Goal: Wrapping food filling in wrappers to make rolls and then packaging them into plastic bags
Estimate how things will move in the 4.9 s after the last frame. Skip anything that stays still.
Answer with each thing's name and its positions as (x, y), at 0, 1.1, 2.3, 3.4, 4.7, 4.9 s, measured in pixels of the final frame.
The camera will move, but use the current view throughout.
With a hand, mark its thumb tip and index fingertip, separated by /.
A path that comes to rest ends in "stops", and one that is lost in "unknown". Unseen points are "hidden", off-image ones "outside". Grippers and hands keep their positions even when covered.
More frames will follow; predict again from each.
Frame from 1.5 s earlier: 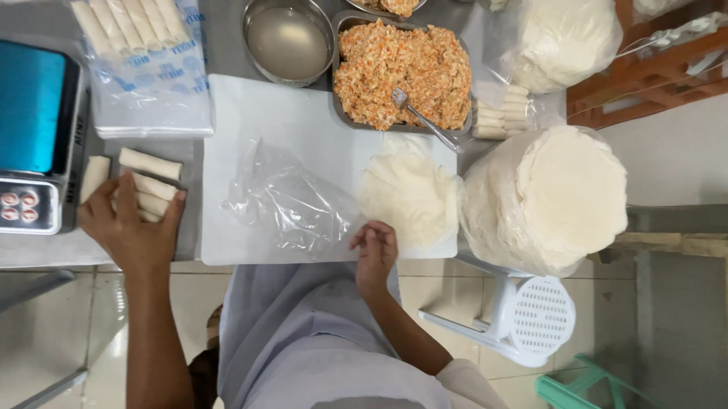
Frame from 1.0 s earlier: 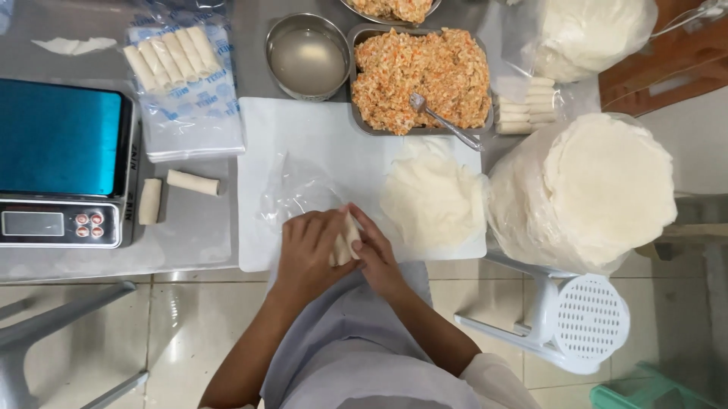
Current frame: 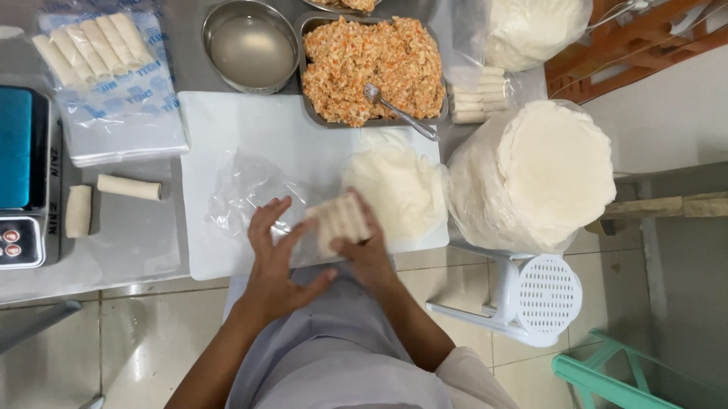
bunch of four spring rolls: (339, 223) (324, 223) (295, 217) stops
clear plastic bag: (256, 199) (289, 189) (317, 225) (312, 235) (309, 228) (310, 229)
left hand: (333, 265)/(314, 224) (335, 248)/(337, 252) (284, 191)/(280, 176) (348, 287)/(346, 288) (353, 280)/(352, 282) (351, 284)/(344, 279)
right hand: (330, 244)/(355, 191) (329, 236)/(334, 205) (297, 252)/(297, 200) (298, 253)/(300, 239) (292, 242)/(289, 231) (295, 244)/(294, 227)

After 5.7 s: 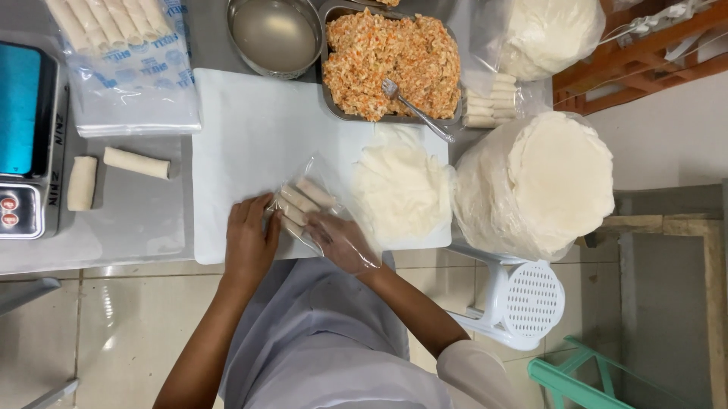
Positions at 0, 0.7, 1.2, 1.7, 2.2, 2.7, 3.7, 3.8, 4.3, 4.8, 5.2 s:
short spring roll: (81, 183) (81, 183) (81, 183) (81, 183) (81, 183) (81, 183) (118, 190) (143, 193) (251, 210) (273, 212) (282, 213)
long spring roll: (138, 162) (138, 162) (138, 162) (138, 162) (138, 162) (138, 162) (135, 157) (149, 169) (266, 192) (289, 195) (297, 198)
clear plastic bag: (322, 216) (326, 214) (324, 210) (322, 211) (324, 211) (327, 222) (309, 184) stops
left hand: (279, 211)/(271, 196) (287, 196)/(278, 187) (287, 191)/(286, 177) (284, 167)/(284, 161) (296, 167)/(294, 164) (343, 196)/(314, 155) (119, 192)/(85, 181) (141, 196)/(116, 190) (244, 213)/(225, 206) (267, 213)/(247, 205) (276, 216)/(251, 191)
right hand: (309, 231)/(303, 214) (327, 212)/(326, 192) (324, 210)/(314, 191) (320, 209)/(310, 185) (315, 213)/(301, 185) (364, 256)/(348, 250) (144, 178)/(137, 144) (163, 191)/(154, 160) (278, 212)/(274, 181) (298, 216)/(297, 186) (306, 219)/(305, 189)

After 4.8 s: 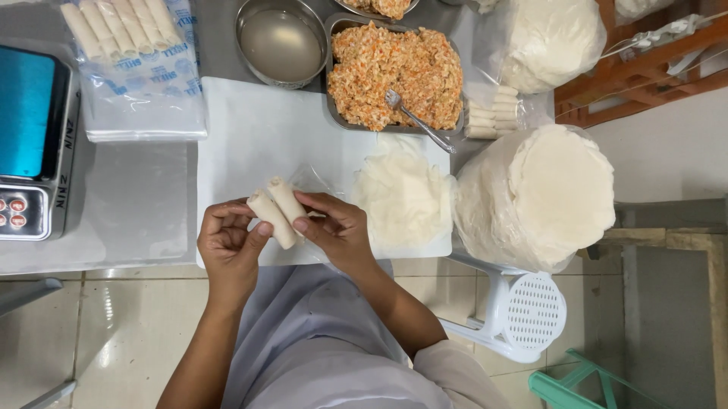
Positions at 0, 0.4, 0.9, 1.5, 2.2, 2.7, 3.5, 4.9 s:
short spring roll: (272, 219) (280, 221) (293, 230) (297, 98) (316, 66) (435, 229) (347, 215) (309, 192)
long spring roll: (288, 203) (295, 206) (295, 214) (302, 86) (321, 56) (439, 215) (355, 206) (318, 181)
clear plastic bag: (313, 184) (313, 184) (313, 184) (313, 184) (313, 184) (329, 214) (345, 221) (327, 212)
left hand: (266, 220)/(246, 212) (275, 223)/(251, 199) (297, 242)/(276, 192) (272, 220)/(232, 172) (254, 229)/(246, 208) (353, 253)/(352, 235) (351, 191)/(358, 184) (298, 156)/(304, 150)
right hand: (296, 224)/(295, 194) (303, 227)/(303, 198) (297, 247)/(300, 200) (304, 110)/(304, 84) (318, 68)/(320, 53) (425, 231)/(489, 215) (344, 224)/(398, 206) (373, 228)/(374, 194)

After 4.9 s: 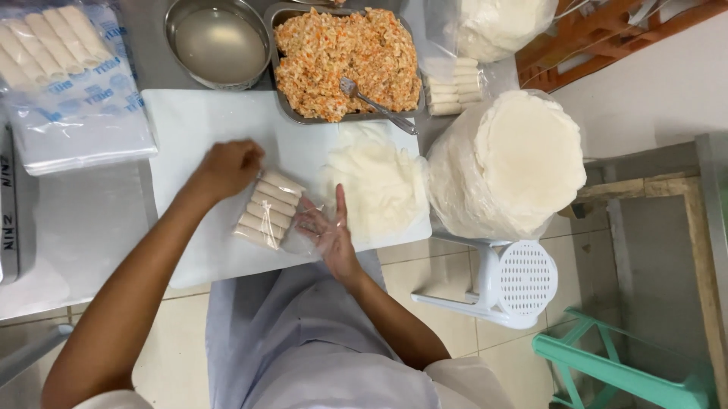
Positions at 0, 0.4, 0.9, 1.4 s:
left hand: (258, 159)/(264, 152) (259, 171)/(260, 172) (273, 215)/(253, 176) (256, 200)/(281, 183)
right hand: (344, 221)/(342, 187) (326, 218)/(329, 183) (313, 206)/(324, 171) (354, 204)/(332, 175)

